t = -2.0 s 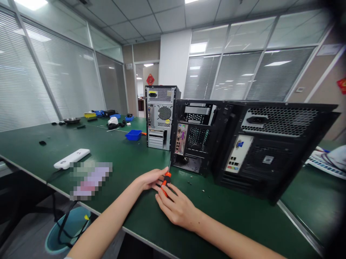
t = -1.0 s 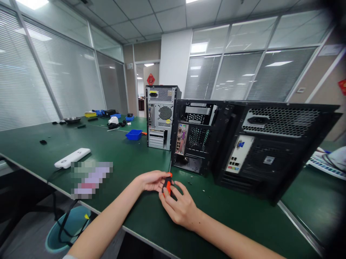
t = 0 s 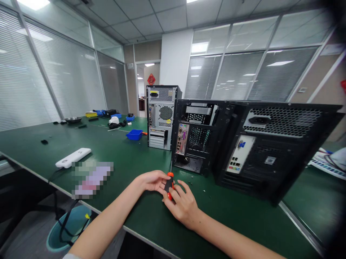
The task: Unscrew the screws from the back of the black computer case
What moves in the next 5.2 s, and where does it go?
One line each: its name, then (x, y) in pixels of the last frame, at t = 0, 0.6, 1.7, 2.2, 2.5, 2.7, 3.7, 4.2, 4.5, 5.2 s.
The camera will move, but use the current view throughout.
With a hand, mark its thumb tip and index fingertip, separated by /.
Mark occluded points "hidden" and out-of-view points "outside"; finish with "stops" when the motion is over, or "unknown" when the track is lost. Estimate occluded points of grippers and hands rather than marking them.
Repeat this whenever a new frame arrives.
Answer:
left hand: (171, 179)/(172, 183) (172, 177)/(170, 182) (175, 178)/(165, 183) (175, 179)/(164, 183) (175, 179)/(164, 182) (176, 177)/(165, 182) (169, 170)/(171, 181) (171, 175)/(172, 183) stops
right hand: (166, 196)/(164, 195) (165, 202)/(160, 198) (161, 210)/(154, 202) (161, 209)/(154, 201) (162, 207)/(155, 198) (162, 207)/(156, 198) (165, 204)/(158, 196) (166, 203)/(160, 195) (165, 199)/(162, 196) (163, 204)/(158, 195)

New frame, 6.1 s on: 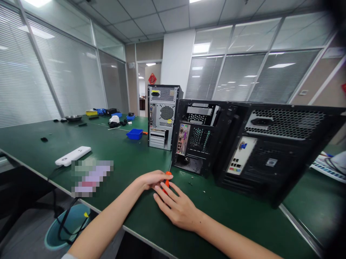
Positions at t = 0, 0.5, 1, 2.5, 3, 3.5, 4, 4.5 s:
left hand: (175, 176)/(165, 183) (176, 177)/(165, 185) (176, 177)/(163, 184) (171, 170)/(172, 182) (173, 176)/(174, 186) (172, 179)/(175, 187) stops
right hand: (164, 206)/(155, 196) (162, 207)/(154, 198) (163, 205)/(154, 198) (167, 201)/(163, 195) (167, 198)/(167, 200) (166, 197)/(168, 201) stops

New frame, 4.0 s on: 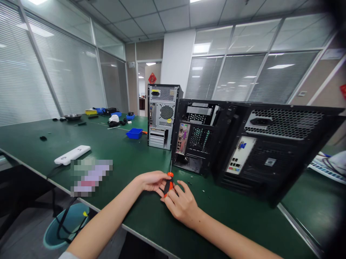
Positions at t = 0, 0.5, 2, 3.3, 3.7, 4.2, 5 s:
left hand: (172, 179)/(174, 186) (172, 179)/(173, 186) (173, 178)/(171, 183) (174, 176)/(165, 181) (174, 177)/(164, 181) (176, 178)/(164, 181) (174, 171)/(168, 183)
right hand: (164, 196)/(168, 200) (164, 197)/(168, 200) (163, 208)/(156, 199) (162, 204)/(155, 194) (161, 203)/(155, 194) (162, 203)/(155, 194) (165, 200)/(159, 192)

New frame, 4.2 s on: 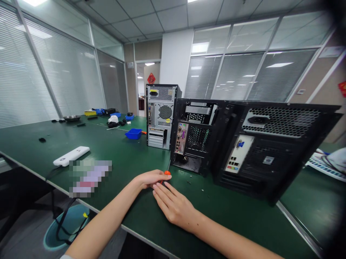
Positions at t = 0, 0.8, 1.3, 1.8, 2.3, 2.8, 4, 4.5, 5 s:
left hand: (174, 177)/(163, 181) (172, 171)/(166, 183) (172, 171)/(170, 185) (172, 173)/(171, 185) (171, 176)/(171, 184) (171, 176)/(170, 184) (173, 172)/(167, 183) (173, 173)/(164, 182) (173, 174)/(163, 181)
right hand: (160, 203)/(153, 194) (163, 200)/(157, 192) (164, 196)/(161, 192) (164, 194)/(163, 193) (164, 194)/(164, 194) (163, 195)/(165, 195) (160, 208)/(154, 199) stops

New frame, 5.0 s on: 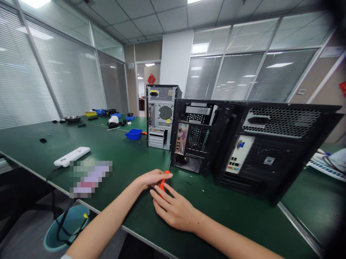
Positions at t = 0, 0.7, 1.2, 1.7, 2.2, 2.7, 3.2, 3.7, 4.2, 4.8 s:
left hand: (174, 174)/(163, 182) (174, 174)/(162, 182) (171, 167)/(170, 184) (171, 168)/(170, 184) (170, 169)/(169, 183) (170, 170)/(171, 184) (171, 172)/(171, 184) (172, 177)/(172, 184) stops
right hand: (159, 209)/(155, 202) (161, 205)/(155, 197) (162, 205)/(156, 197) (163, 203)/(157, 197) (163, 203)/(158, 197) (163, 201)/(161, 199) (163, 201)/(163, 201) (164, 199)/(164, 201) (164, 199)/(165, 202) (164, 201)/(160, 194)

